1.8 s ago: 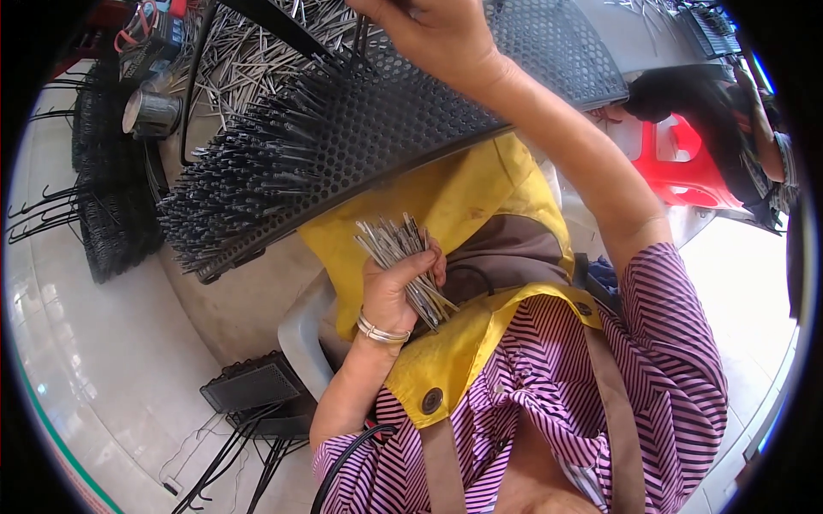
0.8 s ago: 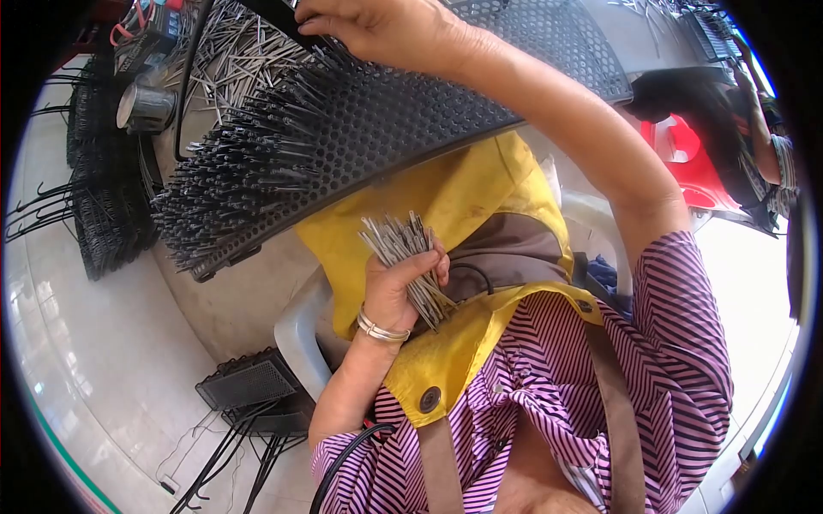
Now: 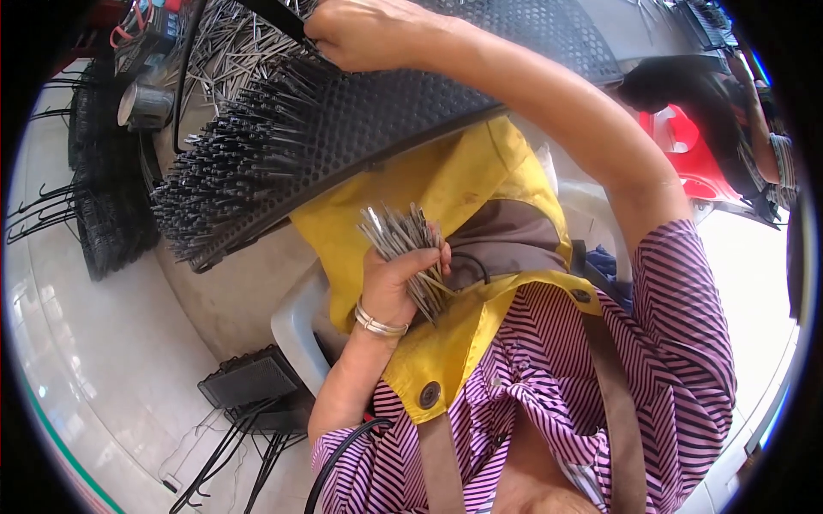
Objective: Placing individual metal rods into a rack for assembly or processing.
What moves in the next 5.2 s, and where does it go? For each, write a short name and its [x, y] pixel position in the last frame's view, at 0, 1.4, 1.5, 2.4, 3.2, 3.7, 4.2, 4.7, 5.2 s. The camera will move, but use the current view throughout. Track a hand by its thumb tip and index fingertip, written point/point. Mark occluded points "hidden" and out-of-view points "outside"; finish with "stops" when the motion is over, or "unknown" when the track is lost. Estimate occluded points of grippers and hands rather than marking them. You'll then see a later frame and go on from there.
small bunch of metal rods: hidden hidden hidden hidden hidden [444, 239] [454, 205] [372, 41] [351, 33]
left hand: [434, 253]/[431, 227] [434, 260]/[424, 233] [434, 261]/[422, 235] [440, 266]/[436, 241] [441, 262]/[434, 236] [439, 255]/[431, 230] [425, 252]/[417, 234] stops
right hand: [328, 45]/[341, 40] [435, 246]/[434, 235] [440, 243]/[438, 238] [457, 248]/[443, 222] [435, 204]/[421, 181] [431, 222]/[429, 215] [448, 175]/[446, 173] [373, 19]/[378, 16] [350, 25]/[355, 15]

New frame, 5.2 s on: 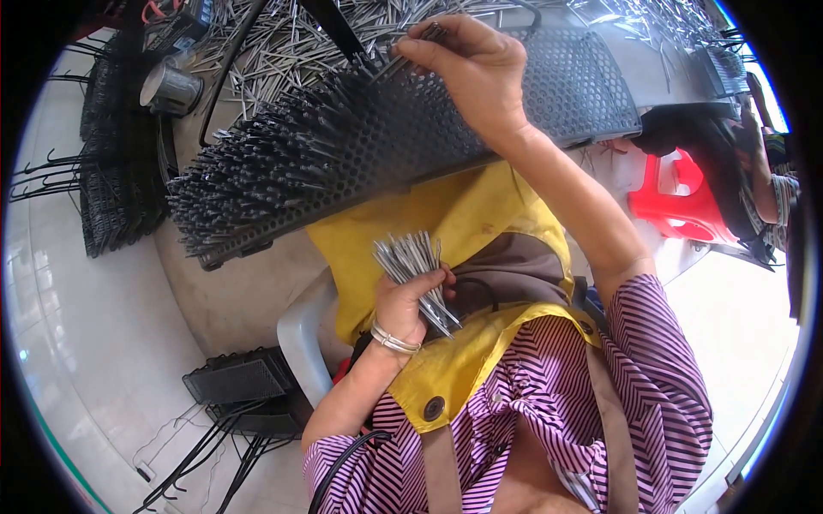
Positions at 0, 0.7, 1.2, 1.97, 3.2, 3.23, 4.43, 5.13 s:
small bunch of metal rods: [405, 54] [399, 53] [378, 67] [362, 67] hidden hidden hidden hidden
small bunch of metal rods: hidden hidden hidden hidden hidden hidden [446, 228] [452, 152]
right hand: [406, 46]/[411, 36] [398, 55]/[397, 42] [372, 71]/[378, 58] [380, 68]/[388, 59] [433, 251]/[430, 243] [435, 251]/[432, 245] [441, 222]/[442, 219] [467, 138]/[459, 128]

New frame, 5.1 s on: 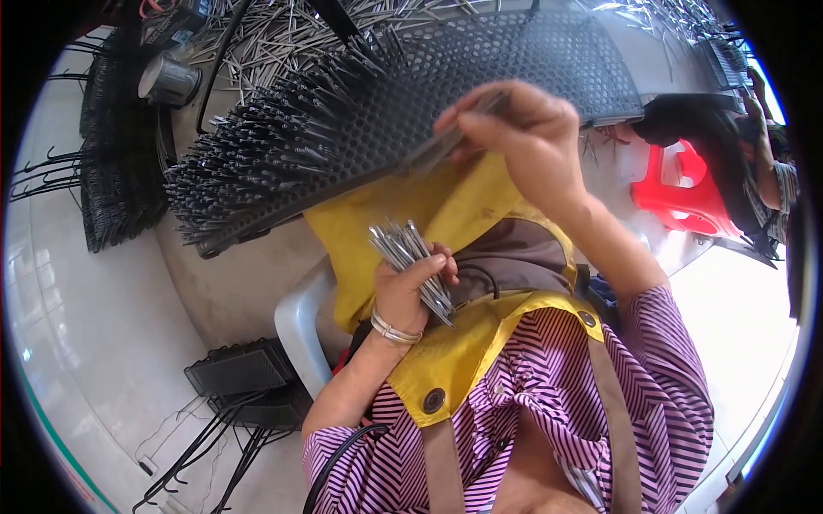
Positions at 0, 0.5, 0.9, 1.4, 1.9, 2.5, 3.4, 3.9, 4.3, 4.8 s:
large bundle of metal rods: [411, 266] [415, 267] [418, 266] [417, 264] [415, 264] [428, 268] [426, 269] [418, 267] [423, 266] [415, 268]
small bunch of metal rods: [453, 134] [416, 49] [407, 55] [369, 47] [343, 53] hidden hidden hidden hidden hidden
small bunch of metal rods: hidden hidden hidden hidden hidden hidden hidden [458, 242] [462, 232] [473, 217]
left hand: [440, 259]/[434, 249] [444, 259]/[434, 247] [446, 259]/[437, 246] [445, 258]/[437, 245] [445, 258]/[437, 244] [458, 264]/[451, 246] [451, 267]/[453, 243] [444, 258]/[439, 240] [454, 257]/[455, 243] [445, 259]/[447, 248]
right hand: [468, 119]/[460, 110] [421, 46]/[417, 35] [411, 59]/[401, 49] [365, 54]/[376, 48] [356, 43]/[374, 37] [366, 63]/[366, 57] [440, 242]/[444, 245] [453, 231]/[449, 236] [458, 221]/[454, 220] [470, 205]/[468, 197]

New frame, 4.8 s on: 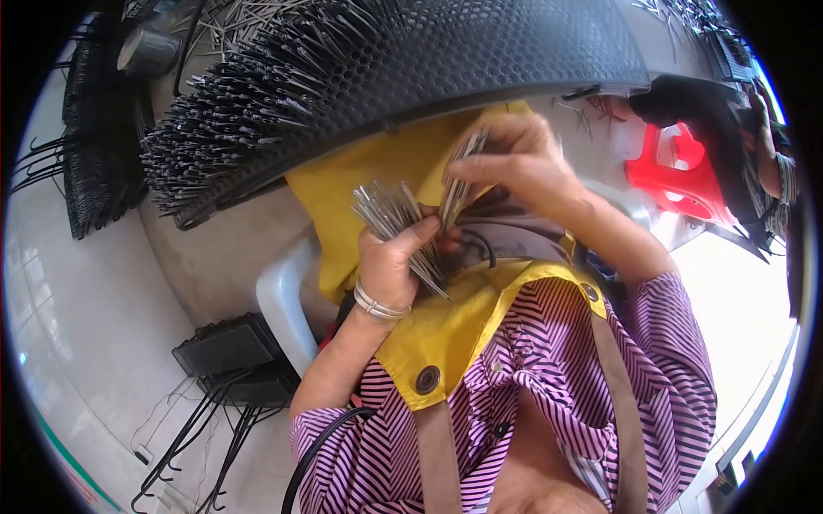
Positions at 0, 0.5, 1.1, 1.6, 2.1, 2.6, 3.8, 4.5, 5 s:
small bunch of metal rods: [462, 177] [412, 19] [398, 7] [391, 6] outside outside [334, 3] hidden hidden
right hand: [458, 164]/[456, 156] outside outside outside outside [366, 5]/outside [347, 0]/outside [423, 179]/[425, 165] [423, 212]/[424, 204]

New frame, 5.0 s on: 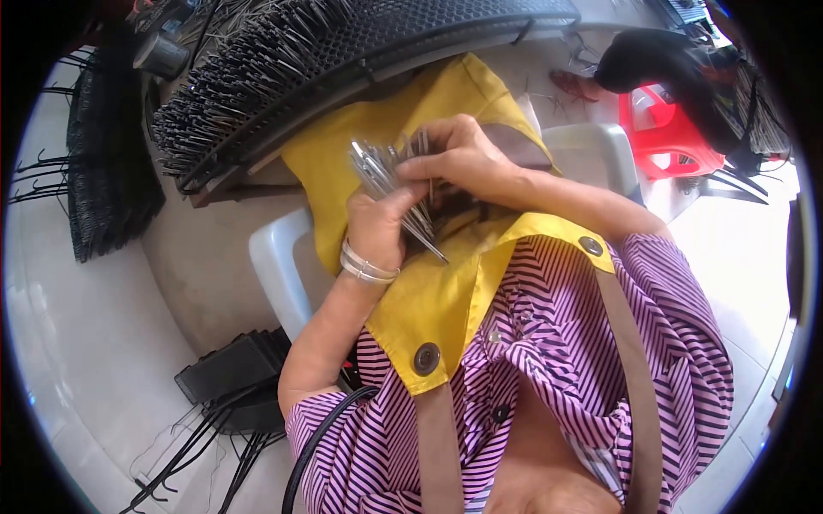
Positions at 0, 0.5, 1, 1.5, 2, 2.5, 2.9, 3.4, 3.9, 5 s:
large bundle of metal rods: [396, 195] [397, 190] [393, 186] [373, 191] [382, 193] [371, 190] [355, 180] [373, 186] [379, 189] [381, 191]
small bunch of metal rods: hidden [434, 169] [432, 166] [427, 91] [391, 0] [388, 14] [391, 106] [409, 57] outside outside
left hand: [423, 187]/[423, 167] [421, 181]/[423, 169] [409, 180]/[410, 170] [389, 176]/[393, 169] [396, 179]/[399, 171] [386, 177]/[386, 169] [385, 159]/[386, 165] [396, 170]/[398, 173] [401, 170]/[405, 175] [402, 172]/[408, 179]
right hand: [404, 168]/[405, 164] [415, 160]/[419, 163] [423, 150]/[426, 156] [441, 57]/[436, 60] outside outside [378, 89]/[379, 89] [395, 29]/[392, 34] outside [342, 1]/outside

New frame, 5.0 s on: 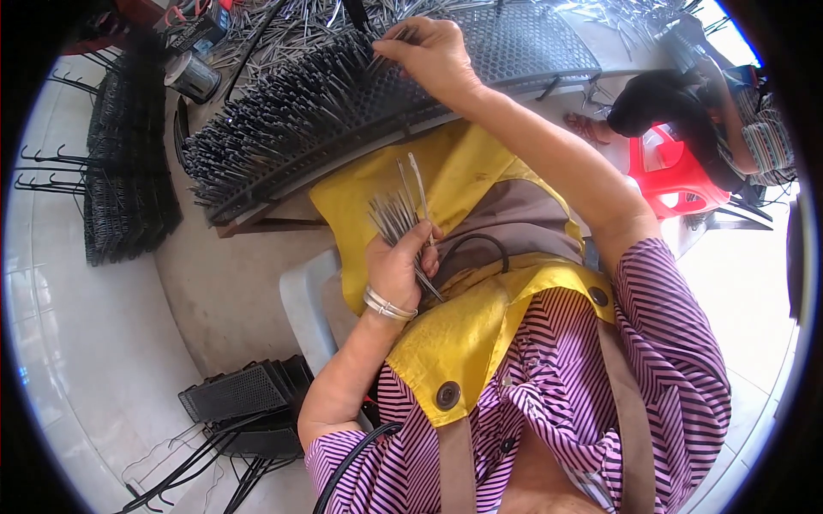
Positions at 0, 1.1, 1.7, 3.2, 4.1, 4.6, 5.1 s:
small bunch of metal rods: [390, 48] [353, 35] hidden hidden hidden hidden hidden
single thin metal rod: [419, 188] [425, 188] [425, 188] [424, 193] [424, 187] [419, 188] [421, 127]
right hand: [374, 48]/[381, 43] [347, 44]/[354, 36] [366, 55]/[363, 45] [376, 77]/[380, 82] [367, 67]/[379, 66] [407, 150]/[411, 150] [428, 96]/[423, 80]

